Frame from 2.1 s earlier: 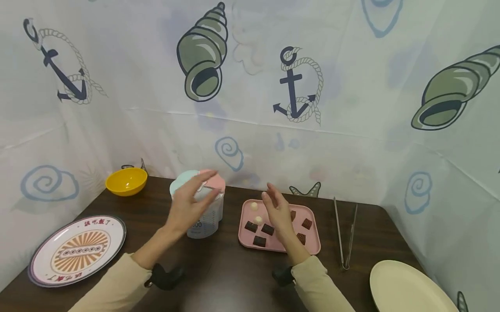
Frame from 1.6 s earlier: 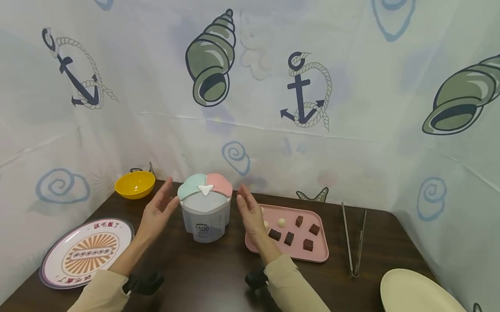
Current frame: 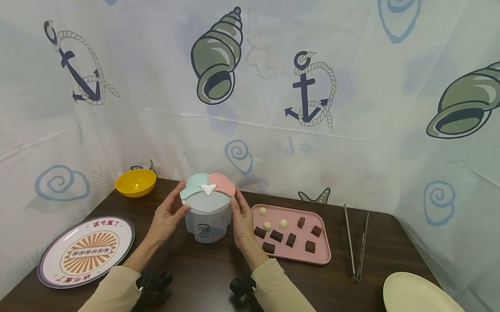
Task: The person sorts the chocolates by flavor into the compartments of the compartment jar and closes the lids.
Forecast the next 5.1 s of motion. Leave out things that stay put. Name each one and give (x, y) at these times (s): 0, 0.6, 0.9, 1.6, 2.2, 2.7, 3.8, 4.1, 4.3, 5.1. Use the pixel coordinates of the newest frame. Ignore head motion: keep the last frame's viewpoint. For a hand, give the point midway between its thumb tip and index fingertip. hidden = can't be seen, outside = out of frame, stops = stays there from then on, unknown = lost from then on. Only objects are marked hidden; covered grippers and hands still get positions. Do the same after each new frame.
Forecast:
metal tongs: (357, 244) (357, 244) (357, 244) (357, 244) (357, 244) (357, 221) (355, 214) (315, 209) (289, 223) (283, 233)
left hand: (181, 195) (182, 195) (182, 190) (183, 187) (187, 185) stops
right hand: (228, 192) (227, 191) (227, 193) (227, 193) (254, 193) (353, 220) (348, 226) (313, 222) (294, 233) (286, 236)

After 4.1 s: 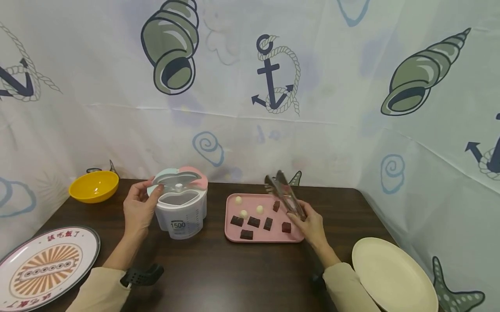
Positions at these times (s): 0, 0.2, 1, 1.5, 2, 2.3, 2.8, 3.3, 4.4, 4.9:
metal tongs: (287, 196) (263, 212) (257, 223) (257, 223) (256, 222) (257, 221) (260, 202) (208, 197) (230, 205) (266, 228)
dark rectangular chocolate: (237, 221) (237, 221) (237, 221) (237, 221) (237, 220) (238, 219) (238, 195) (185, 192) hidden hidden
right hand: (285, 208) (268, 221) (260, 226) (260, 227) (260, 227) (262, 226) (264, 209) (220, 205) (237, 213) (272, 232)

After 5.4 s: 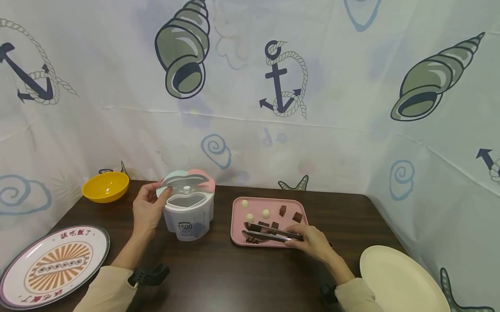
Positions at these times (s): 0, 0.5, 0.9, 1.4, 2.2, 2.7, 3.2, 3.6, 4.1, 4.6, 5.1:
metal tongs: (273, 234) (273, 233) (273, 232) (274, 216) (210, 193) (207, 194) (216, 192) (260, 207) (278, 223) stops
dark rectangular chocolate: (252, 238) (252, 237) (253, 234) (254, 214) (184, 193) hidden hidden hidden hidden hidden hidden
right hand: (278, 237) (277, 237) (278, 237) (279, 223) (220, 201) (215, 201) (225, 200) (262, 214) (282, 228) (281, 232) (281, 232)

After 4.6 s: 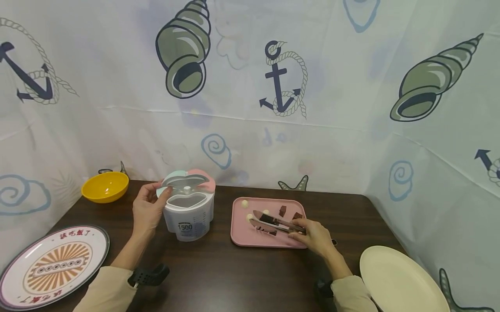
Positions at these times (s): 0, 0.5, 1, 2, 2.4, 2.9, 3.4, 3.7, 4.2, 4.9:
metal tongs: (279, 224) (278, 225) (278, 224) (275, 213) (276, 216) (278, 214) (277, 205) (272, 197) (227, 183) (207, 195)
dark rectangular chocolate: (263, 227) (263, 227) (263, 225) (258, 214) (259, 218) (260, 217) (258, 206) (251, 197) (205, 188) hidden
right hand: (282, 230) (283, 230) (282, 231) (280, 220) (280, 224) (281, 222) (280, 214) (277, 206) (237, 194) (214, 204)

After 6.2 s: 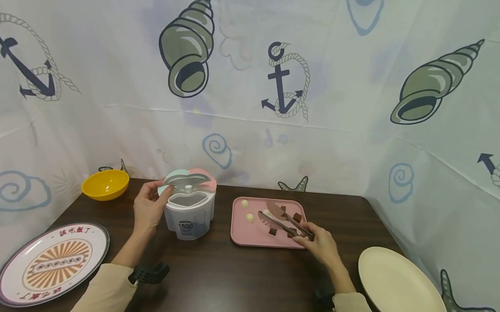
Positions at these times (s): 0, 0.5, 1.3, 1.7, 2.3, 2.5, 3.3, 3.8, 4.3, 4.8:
metal tongs: (287, 222) (289, 226) (288, 227) (287, 226) (276, 210) (262, 202) (209, 199) stops
dark rectangular chocolate: (273, 231) (273, 231) (276, 224) (275, 220) (261, 202) (247, 196) (190, 195) stops
right hand: (290, 234) (294, 237) (292, 237) (292, 235) (279, 220) (265, 212) (215, 209) stops

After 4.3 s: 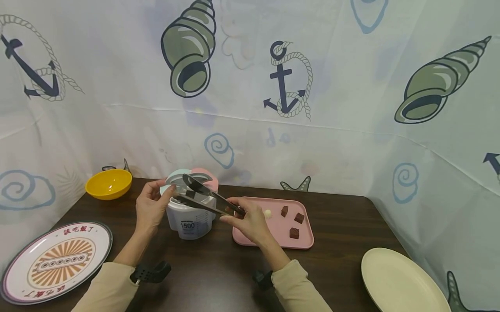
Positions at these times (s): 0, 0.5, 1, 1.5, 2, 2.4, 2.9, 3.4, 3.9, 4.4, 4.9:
metal tongs: (209, 198) (209, 198) (208, 199) (224, 202) (262, 221) (265, 250) (265, 263) (265, 267) stops
right hand: (218, 210) (218, 211) (216, 211) (229, 213) (266, 234) (272, 263) (272, 275) (271, 278) (270, 274) (254, 217) (208, 178)

